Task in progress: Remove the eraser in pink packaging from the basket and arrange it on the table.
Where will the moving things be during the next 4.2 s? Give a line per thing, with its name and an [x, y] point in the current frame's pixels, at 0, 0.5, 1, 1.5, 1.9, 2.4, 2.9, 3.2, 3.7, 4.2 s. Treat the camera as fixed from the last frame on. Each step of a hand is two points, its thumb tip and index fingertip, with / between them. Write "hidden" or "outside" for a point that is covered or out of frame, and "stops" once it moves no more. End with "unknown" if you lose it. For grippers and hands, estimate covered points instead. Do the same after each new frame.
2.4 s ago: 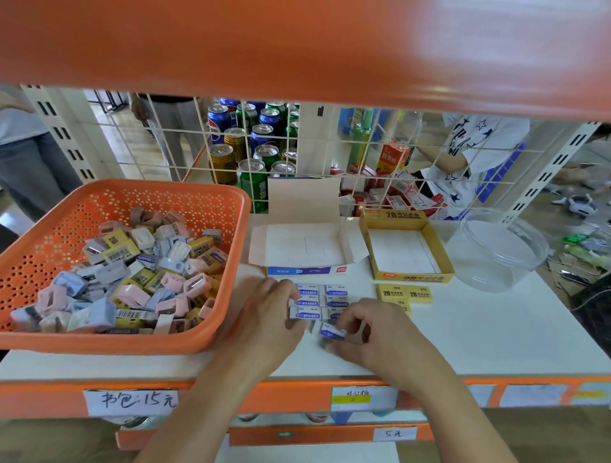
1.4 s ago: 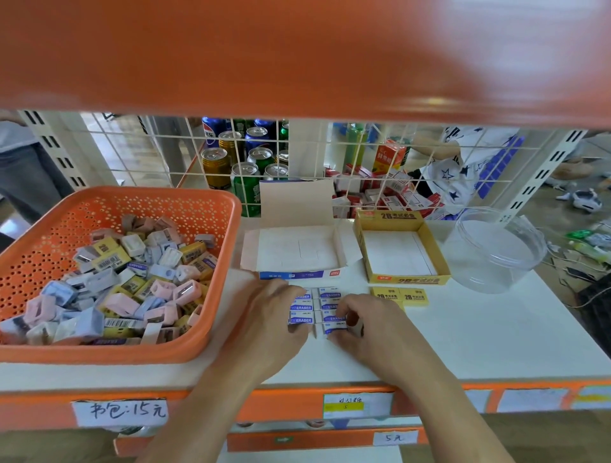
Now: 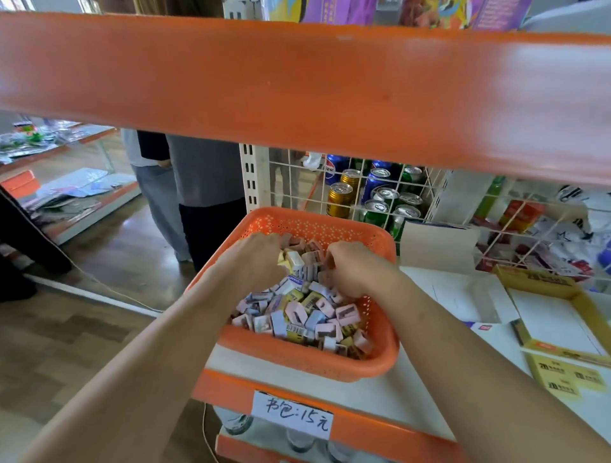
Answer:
white sharpener: hidden [297, 261] [319, 241] [584, 339] outside outside outside outside outside hidden
white sharpener: hidden hidden [365, 242] outside outside outside outside outside outside outside
left hand: [281, 264]/[282, 245] [292, 263]/[292, 248] [325, 240]/[324, 231] outside outside outside outside outside outside outside
right hand: [330, 274]/[326, 264] [319, 282]/[318, 262] [368, 236]/[351, 232] outside outside outside outside outside outside outside

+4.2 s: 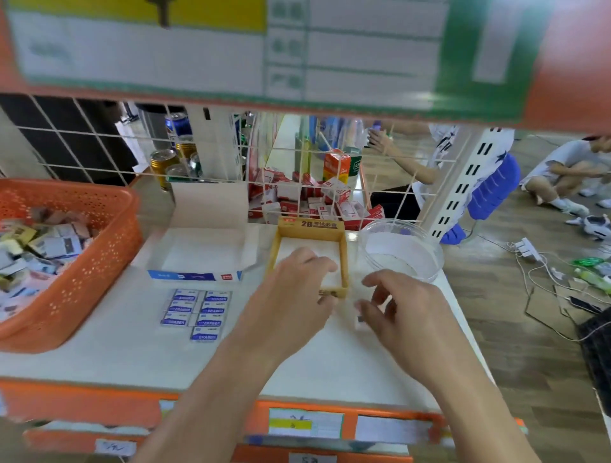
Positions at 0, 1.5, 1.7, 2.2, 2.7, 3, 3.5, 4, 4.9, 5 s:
white sharpener: [362, 322] [362, 322] [362, 322] [362, 322] [362, 322] [362, 322] [362, 322] [385, 320] stops
pink sharpener: hidden outside outside [218, 296] [365, 359] [365, 360] [372, 351] [369, 339] stops
pink sharpener: hidden hidden [77, 227] [317, 302] [393, 359] [396, 358] [389, 341] [385, 335] stops
left hand: [340, 282]/[345, 252] outside outside [271, 279]/[284, 294] [370, 348]/[374, 351] [366, 354]/[365, 328] [374, 343]/[366, 294] [378, 339]/[368, 297] [378, 337]/[372, 315] [379, 336]/[372, 310]
right hand: [355, 303]/[358, 283] [24, 242]/[26, 245] [71, 217]/[47, 215] [317, 296]/[311, 288] [389, 358]/[390, 355] [396, 359]/[396, 341] [393, 346]/[391, 320] [395, 340]/[383, 303] [396, 335]/[378, 305] [395, 334]/[378, 309]

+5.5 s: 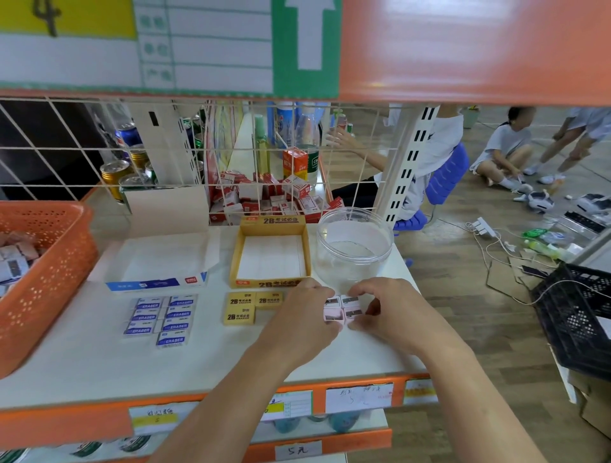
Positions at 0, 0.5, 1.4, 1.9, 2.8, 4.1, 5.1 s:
pink sharpener: hidden hidden hidden outside [342, 336] [334, 331] [335, 328]
white sharpener: hidden hidden hidden [11, 236] [368, 332] [359, 330] [358, 327]
left hand: [343, 315]/[339, 296] [278, 278]/[267, 238] outside outside [346, 348]/[349, 340] [344, 336]/[338, 306] [349, 338]/[336, 285]
right hand: [350, 318]/[343, 297] [301, 287]/[285, 256] [10, 291]/[2, 291] [5, 252]/outside [363, 335]/[363, 335] [358, 337]/[359, 307] [352, 337]/[345, 285]

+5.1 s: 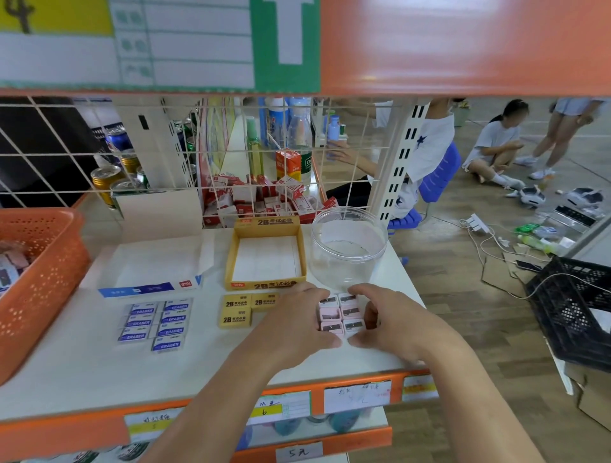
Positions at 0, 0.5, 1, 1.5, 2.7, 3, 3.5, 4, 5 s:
light blue sharpener: hidden hidden hidden hidden [74, 275] [244, 328] [338, 344] [326, 344] [335, 347]
pink sharpener: hidden hidden hidden hidden [155, 270] [276, 314] [354, 337] [361, 344] [361, 346]
left hand: [345, 337]/[331, 285] [332, 329]/[318, 264] outside outside [85, 275]/[104, 273] [252, 299]/[247, 328] [336, 335]/[332, 342] [335, 343]/[328, 340] [333, 354]/[331, 337]
right hand: [348, 336]/[340, 284] [328, 293]/[319, 255] [34, 293]/[24, 252] outside [136, 269]/[145, 267] [267, 299]/[276, 307] [351, 327]/[361, 340] [357, 347]/[361, 346] [358, 325]/[374, 334]

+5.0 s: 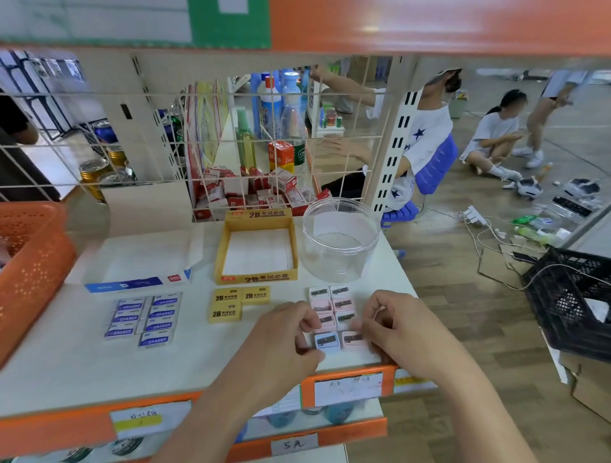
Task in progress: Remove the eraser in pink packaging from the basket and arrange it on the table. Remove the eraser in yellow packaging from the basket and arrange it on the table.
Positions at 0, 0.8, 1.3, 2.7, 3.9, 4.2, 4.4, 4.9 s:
yellow 2B eraser: hidden hidden hidden hidden [170, 312] [223, 338] [225, 333] [221, 341]
yellow 2B eraser: hidden hidden hidden hidden [221, 302] [254, 324] [257, 319] [263, 322]
left hand: [325, 348]/[322, 330] [336, 349]/[322, 277] [336, 348]/[319, 276] outside [188, 308]/[196, 298] [241, 337]/[238, 322] [240, 329]/[239, 312] [229, 340]/[226, 321]
right hand: [350, 318]/[366, 327] [352, 346]/[338, 274] [345, 341]/[341, 271] outside [231, 305]/[207, 296] [259, 331]/[247, 319] [258, 318]/[252, 299] [268, 318]/[268, 303]

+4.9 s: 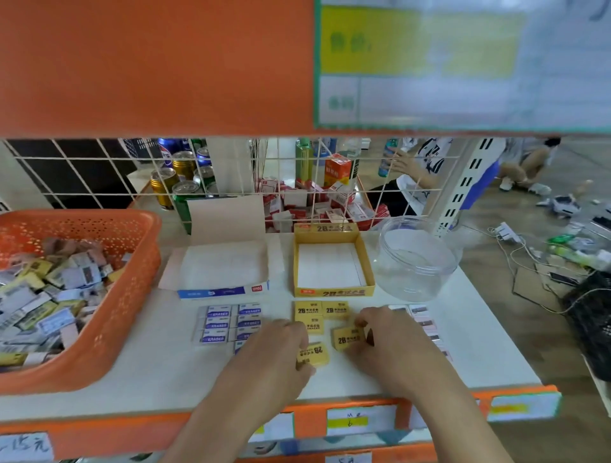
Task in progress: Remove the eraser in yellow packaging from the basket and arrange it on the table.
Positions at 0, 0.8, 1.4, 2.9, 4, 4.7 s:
yellow 2B eraser: [312, 354] [314, 358] [310, 345] hidden [209, 353] hidden
yellow 2B eraser: [347, 337] [334, 323] [332, 322] hidden [223, 334] hidden
blue-and-white eraser: hidden hidden hidden hidden outside [204, 291]
pale pink sharpener: hidden hidden hidden hidden [18, 282] [254, 293]
left hand: [321, 354]/[315, 334] [321, 366]/[316, 335] [333, 341]/[325, 295] [214, 280]/[206, 239] [8, 300]/[10, 308] [217, 294]/[222, 294]
right hand: [355, 333]/[350, 318] [341, 319]/[343, 308] [344, 328]/[331, 297] [241, 289]/[235, 254] [17, 276]/outside [250, 288]/[251, 311]

